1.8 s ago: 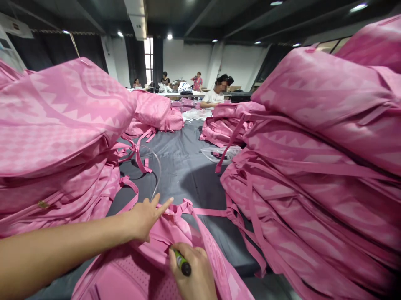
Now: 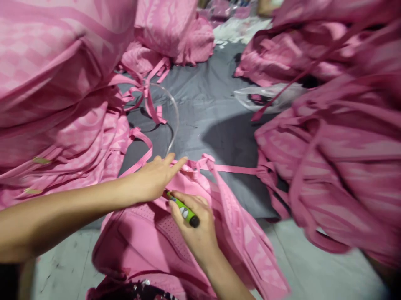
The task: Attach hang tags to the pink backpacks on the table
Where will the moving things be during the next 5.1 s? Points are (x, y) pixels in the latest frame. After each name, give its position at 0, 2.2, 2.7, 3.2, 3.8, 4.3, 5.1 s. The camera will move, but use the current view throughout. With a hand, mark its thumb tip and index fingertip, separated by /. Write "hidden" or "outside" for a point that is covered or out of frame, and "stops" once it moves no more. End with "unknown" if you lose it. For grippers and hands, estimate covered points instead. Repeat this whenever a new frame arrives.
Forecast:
green and black pen-shaped tool: (184, 210) (215, 135) (225, 139) (225, 148) (248, 160) (215, 208) (186, 195)
pink backpack: (172, 238) (192, 188) (193, 196) (186, 206) (176, 219) (170, 227) (170, 222)
clear plastic bag of labels: (266, 98) (224, 119) (228, 120) (228, 124) stops
small black label: hidden hidden hidden hidden (217, 158) (190, 187) (173, 191)
right hand: (170, 203)/(168, 194) (216, 134)/(217, 134) (233, 135)/(227, 133) (231, 148)/(226, 148) (229, 158)/(228, 159) (207, 189)/(195, 188) (193, 194)/(187, 198)

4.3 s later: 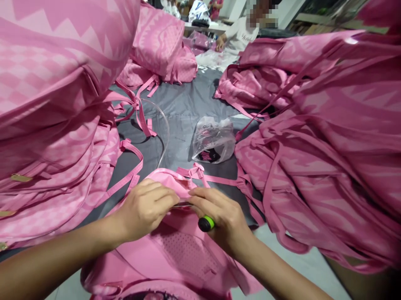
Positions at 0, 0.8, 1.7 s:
green and black pen-shaped tool: (206, 223) (178, 209) (157, 211)
pink backpack: (166, 246) (164, 243) (146, 235)
small black label: (184, 203) (165, 206) hidden
left hand: (171, 203)/(181, 200) (147, 210)/(155, 201) (143, 204)/(139, 173)
right hand: (199, 204)/(188, 203) (184, 208)/(179, 212) (170, 206)/(172, 210)

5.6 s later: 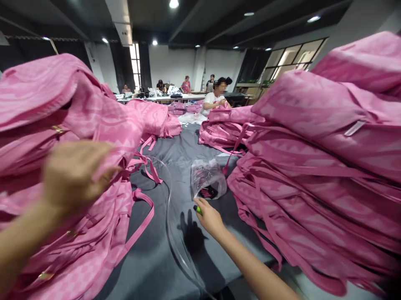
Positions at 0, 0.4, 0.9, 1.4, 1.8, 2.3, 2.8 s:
green and black pen-shaped tool: (198, 209) (214, 182) (179, 151) (171, 135) (174, 145) (191, 175) (234, 249)
small pile of pink backpacks: (157, 121) (157, 121) (157, 121) (160, 128) (157, 119) (175, 136) (166, 144)
left hand: (116, 172)/(116, 150) (170, 165)/(168, 160) (158, 143)/(151, 140) (156, 139)/(154, 139) (158, 147)/(156, 152) (182, 163)/(178, 163) (209, 211)/(212, 200)
right hand: (199, 211)/(194, 199) (213, 183)/(214, 184) (177, 150)/(177, 146) (173, 134)/(176, 138) (175, 145)/(175, 147) unknown

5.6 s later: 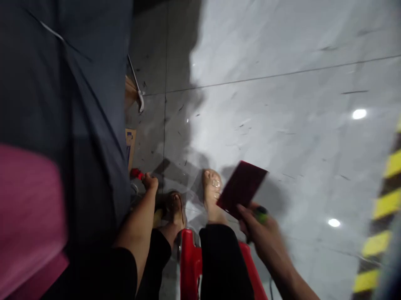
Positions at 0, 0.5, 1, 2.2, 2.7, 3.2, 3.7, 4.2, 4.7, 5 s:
green and black pen-shaped tool: (259, 217) (272, 229) (290, 248) hidden hidden hidden hidden hidden hidden hidden
black and red hang tag: (242, 189) (243, 198) (244, 209) hidden hidden hidden hidden hidden hidden hidden

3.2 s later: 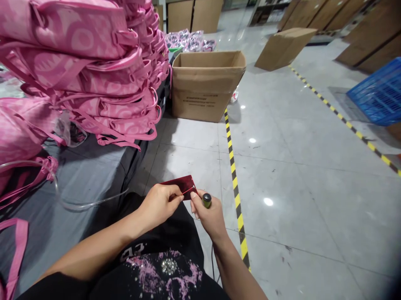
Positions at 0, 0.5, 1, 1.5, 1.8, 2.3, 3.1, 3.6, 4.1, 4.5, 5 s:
green and black pen-shaped tool: (206, 201) (198, 206) (213, 201) (237, 202) (243, 187) (244, 183) (230, 180) (226, 182) (228, 188) (224, 186) (224, 186)
black and red hang tag: (180, 187) (180, 189) (188, 203) (182, 186) (194, 204) (196, 209) (187, 202) (182, 204) (178, 204) stops
red tag string: (188, 191) (187, 192) (192, 197) (196, 193) (206, 189) (219, 173) (203, 164) (199, 167) (191, 166) stops
left hand: (182, 196)/(181, 203) (183, 196)/(183, 202) (189, 199)/(185, 199) (181, 199)/(182, 194) (188, 220)/(192, 195) (192, 207)/(190, 206) (183, 206)/(187, 192) (177, 210)/(182, 194) (173, 208)/(178, 194) stops
right hand: (192, 192)/(194, 207) (190, 198)/(185, 199) (196, 196)/(189, 189) (214, 188)/(211, 191) (235, 170)/(231, 177) (241, 162)/(240, 168) (223, 163)/(220, 166) (216, 166)/(215, 169) (219, 169)/(217, 173) (215, 168)/(212, 172) (214, 168)/(211, 172)

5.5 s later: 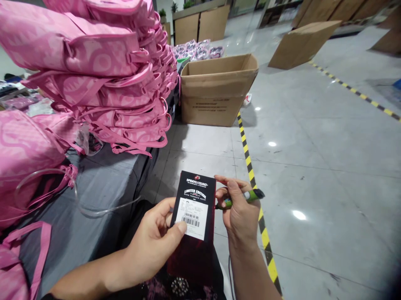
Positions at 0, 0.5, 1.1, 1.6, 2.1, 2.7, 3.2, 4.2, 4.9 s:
green and black pen-shaped tool: (241, 198) (239, 198) (235, 197) (233, 196) (232, 197) (231, 197) (229, 199) (220, 128) hidden
black and red hang tag: (192, 218) (192, 220) (192, 220) (193, 219) (193, 219) (193, 220) (186, 211) (210, 123) hidden
red tag string: (204, 176) (203, 176) (202, 176) (202, 176) (202, 176) (201, 177) (198, 187) (211, 125) hidden
left hand: (190, 223)/(193, 204) (190, 223)/(193, 204) (191, 222)/(193, 205) (192, 220)/(194, 204) (192, 221)/(194, 205) (192, 220)/(193, 204) (188, 222)/(187, 199) (213, 119)/(213, 126) (186, 99)/(189, 101)
right hand: (230, 179)/(227, 183) (226, 180)/(223, 183) (222, 180)/(220, 183) (220, 180)/(218, 183) (220, 180)/(217, 183) (219, 181)/(216, 184) (217, 182)/(214, 186) (213, 121)/(211, 129) (176, 106)/(173, 106)

